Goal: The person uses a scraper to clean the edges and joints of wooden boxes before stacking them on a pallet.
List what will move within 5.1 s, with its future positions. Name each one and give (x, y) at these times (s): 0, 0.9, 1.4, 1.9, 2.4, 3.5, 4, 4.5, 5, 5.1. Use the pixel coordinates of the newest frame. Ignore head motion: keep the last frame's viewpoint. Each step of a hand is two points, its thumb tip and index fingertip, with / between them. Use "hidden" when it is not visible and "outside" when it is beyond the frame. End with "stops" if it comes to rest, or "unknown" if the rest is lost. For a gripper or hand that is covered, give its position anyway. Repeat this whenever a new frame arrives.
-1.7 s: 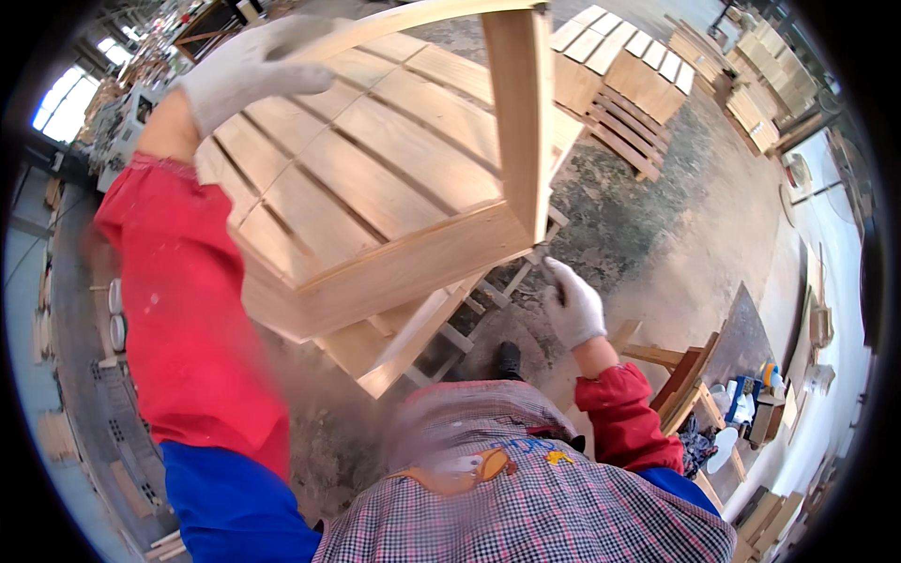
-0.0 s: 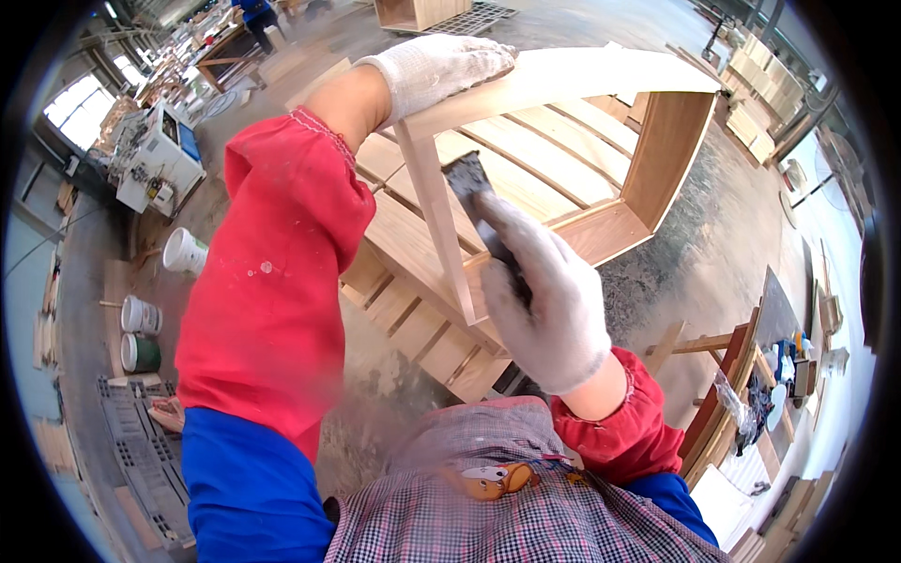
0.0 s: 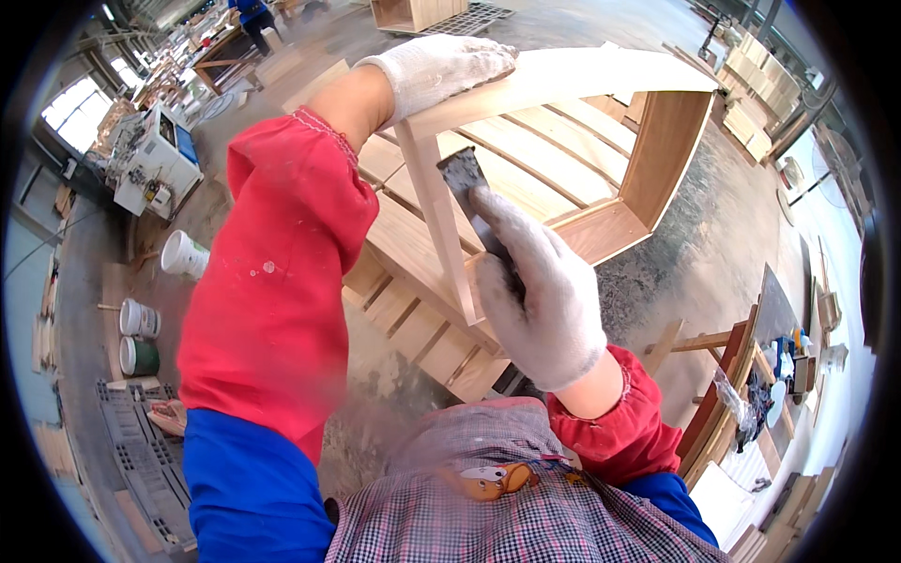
open wooden box frame: (556, 176) (544, 179) (542, 179) (527, 191) (527, 198) (533, 196) (587, 216) (567, 201) (456, 182) (478, 190)
metal scraper: (476, 205) (459, 179) (457, 186) (478, 341) (477, 336) (502, 342) (607, 361) (646, 337) (600, 303) (596, 305)
left hand: (485, 69)/(509, 61) (513, 67)/(520, 64) (519, 61)/(525, 66) (504, 47)/(510, 55) (476, 39)/(485, 45) (477, 25)/(486, 25) (491, 121)/(480, 61) (400, 221)/(428, 201) (409, 299)/(382, 257) (425, 291)/(404, 247)
right hand: (501, 265)/(490, 201) (471, 231)/(467, 180) (485, 233)/(472, 174) (489, 365)/(484, 333) (482, 363)/(483, 335) (507, 366)/(511, 338) (596, 370)/(615, 343) (638, 347)/(652, 321) (598, 327)/(604, 285) (590, 332)/(597, 280)

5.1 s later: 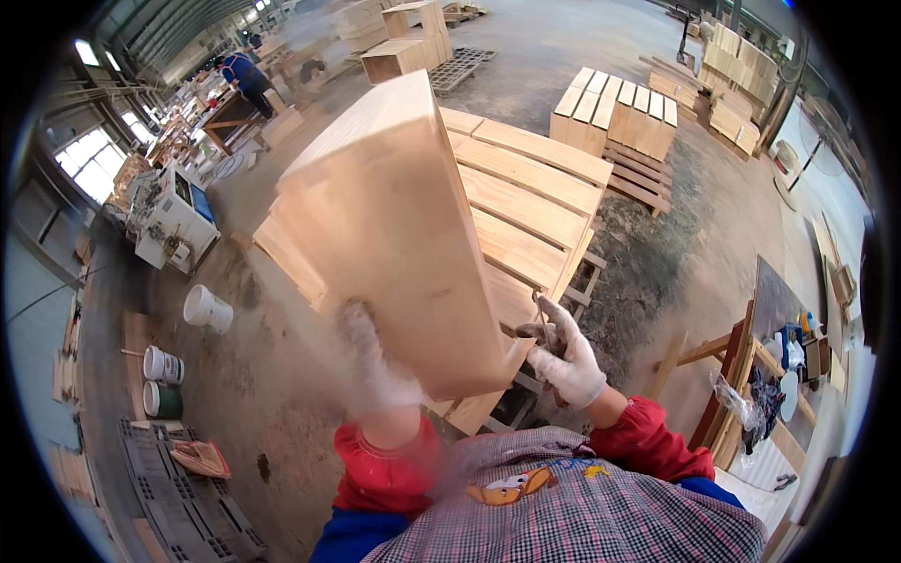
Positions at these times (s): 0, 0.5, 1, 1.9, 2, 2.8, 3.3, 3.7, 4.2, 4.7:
open wooden box frame: (408, 239) (469, 180) (475, 173) (481, 180) (482, 181) (480, 182) (479, 175) (481, 173) (473, 175) (471, 171)
metal scraper: (543, 324) (587, 276) (521, 340) (503, 336) (502, 334) (507, 338) (522, 334) (524, 340) (578, 306) (518, 329)
left hand: (370, 318)/(359, 288) (478, 244)/(483, 239) (461, 155)/(469, 152) (463, 153)/(472, 152) (463, 153)/(472, 152) (459, 152)/(470, 154) (455, 151)/(466, 150) (456, 151)/(462, 148) (451, 155)/(457, 150) (449, 156)/(455, 154)
right hand: (538, 348)/(545, 301) (573, 282)/(582, 243) (538, 385)/(534, 333) (519, 385)/(511, 342) (520, 385)/(512, 342) (522, 383)/(517, 345) (535, 370)/(530, 329) (541, 378)/(527, 336) (603, 345)/(580, 305) (538, 370)/(529, 330)

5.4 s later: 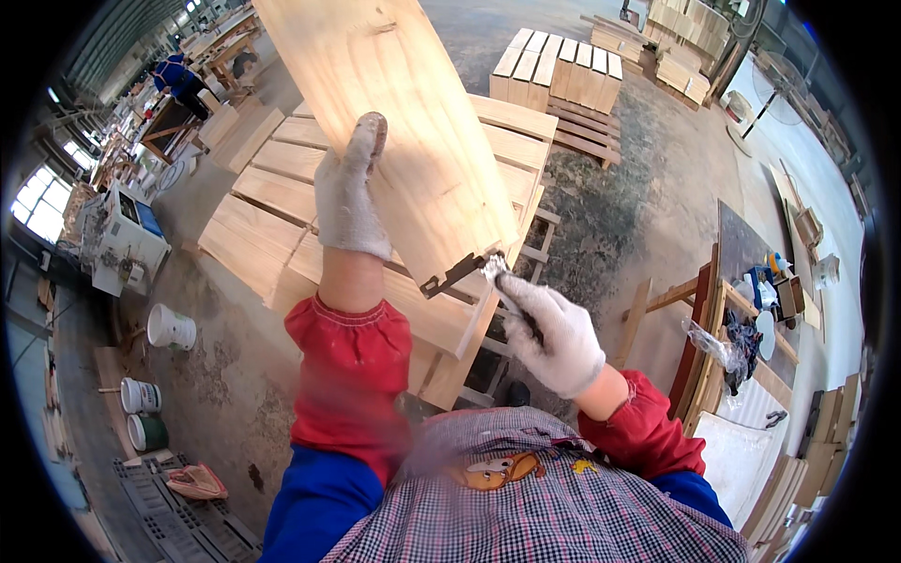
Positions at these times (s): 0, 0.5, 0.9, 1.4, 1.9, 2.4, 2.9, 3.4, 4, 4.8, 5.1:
open wooden box frame: (398, 134) (393, 129) (391, 130) (386, 128) (386, 124) (381, 123) (380, 126) (381, 126) (383, 127) (420, 169) (428, 168)
metal scraper: (503, 281) (459, 293) (545, 265) (504, 280) (516, 273) (517, 263) (487, 289) (575, 238) (572, 257) (466, 208) (445, 216)
left hand: (368, 116)/(373, 113) (366, 117)/(371, 112) (364, 122)/(368, 117) (358, 123)/(366, 120) (349, 123)/(360, 120) (341, 122)/(350, 116) (347, 121)/(359, 118) (349, 129)/(365, 125) (345, 135)/(362, 130) (457, 272)/(461, 257) (459, 283)/(467, 267)
right hand: (520, 324)/(506, 284) (517, 327)/(480, 289) (574, 294)/(550, 260) (527, 317)/(510, 274) (534, 309)/(520, 270) (534, 302)/(523, 266) (514, 329)/(495, 292) (601, 266)/(564, 236) (601, 284)/(574, 249) (516, 290)/(487, 215) (478, 306)/(456, 227)

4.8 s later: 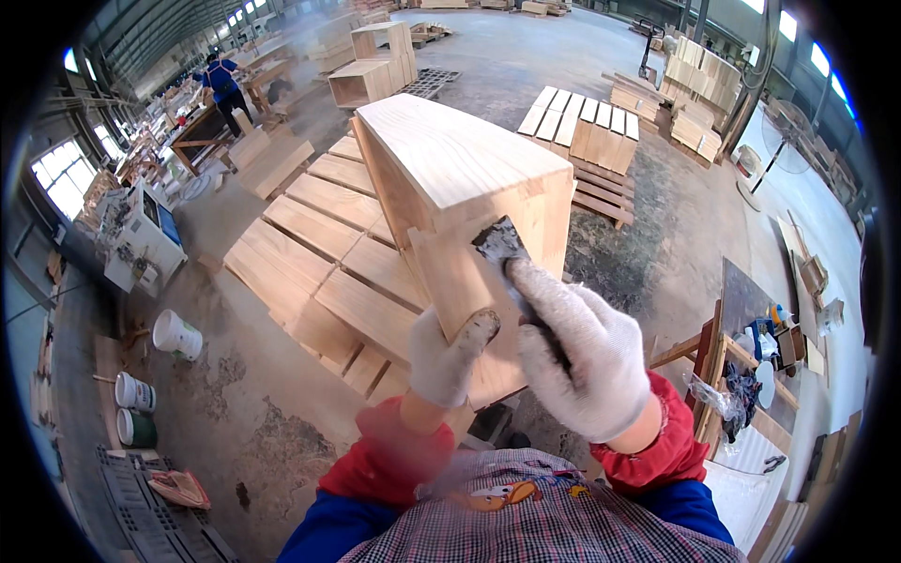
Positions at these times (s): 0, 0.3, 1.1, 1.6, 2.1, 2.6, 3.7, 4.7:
metal scraper: (510, 265) (493, 269) (491, 269) (511, 248) (469, 267) (602, 219) (623, 195) (585, 221)
left hand: (489, 317)/(492, 305) (489, 326)/(497, 314) (492, 325)/(498, 312) (492, 331)/(498, 307) (494, 329)/(498, 304) (487, 333)/(492, 309) (478, 347)/(481, 318) (482, 357)/(485, 317)
right hand: (543, 332)/(527, 271) (512, 343)/(503, 279) (508, 350)/(497, 289) (523, 317)/(520, 260) (546, 332)/(503, 273) (640, 274)/(613, 217) (662, 248)/(635, 204) (629, 272)/(604, 229)

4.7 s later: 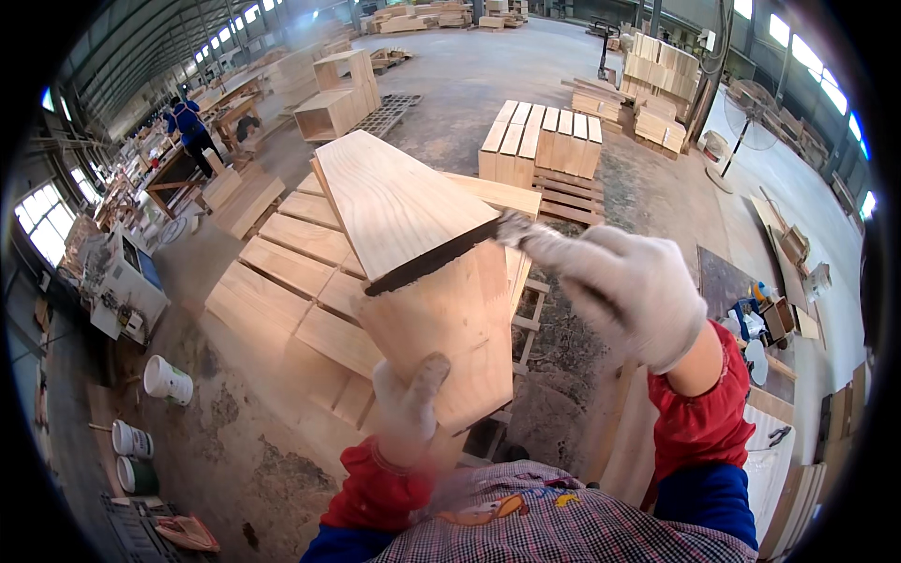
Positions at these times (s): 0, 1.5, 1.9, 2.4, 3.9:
open wooden box frame: (420, 267) (417, 266) (414, 269) (393, 288) (307, 291)
metal scraper: (528, 239) (553, 226) (531, 201) (519, 284) (601, 351)
left hand: (452, 379)/(449, 341) (433, 374)/(431, 344) (423, 366)/(425, 346) (389, 353)/(395, 339) (266, 285)/(273, 265)
right hand: (579, 282)/(547, 245) (599, 269)/(563, 228) (593, 266)/(548, 213) (566, 308)/(515, 272) (601, 332)/(595, 309)

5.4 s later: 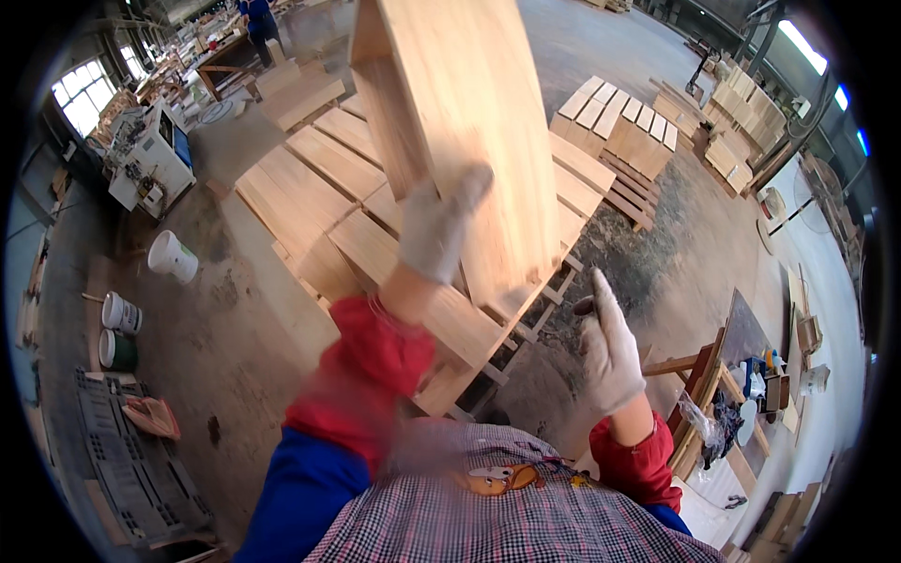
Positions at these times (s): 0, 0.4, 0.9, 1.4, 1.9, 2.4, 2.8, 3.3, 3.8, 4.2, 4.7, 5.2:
metal scraper: (588, 303) (499, 299) (476, 300) (484, 308) (485, 309) (478, 298) (513, 299) (490, 294) (496, 302) (507, 295) (469, 288) (527, 287)
left hand: (477, 180)/(482, 174) (465, 139)/(468, 134) (468, 142)/(471, 135) (465, 137)/(468, 133) (462, 138)/(467, 134) (467, 140)/(468, 137) (462, 138)/(463, 133) (455, 140)/(457, 132) (454, 141)/(452, 133) (453, 140)/(453, 132) (448, 138)/(447, 132) (439, 139)/(441, 134)
right hand: (593, 321)/(596, 273) (522, 348)/(515, 297) (489, 355)/(485, 304) (496, 351)/(490, 305) (497, 348)/(489, 306) (516, 338)/(493, 300) (533, 336)/(523, 293) (499, 338)/(495, 292) (506, 337)/(501, 294) (509, 327)/(507, 292) (523, 329)/(490, 290) (545, 323)/(537, 279)

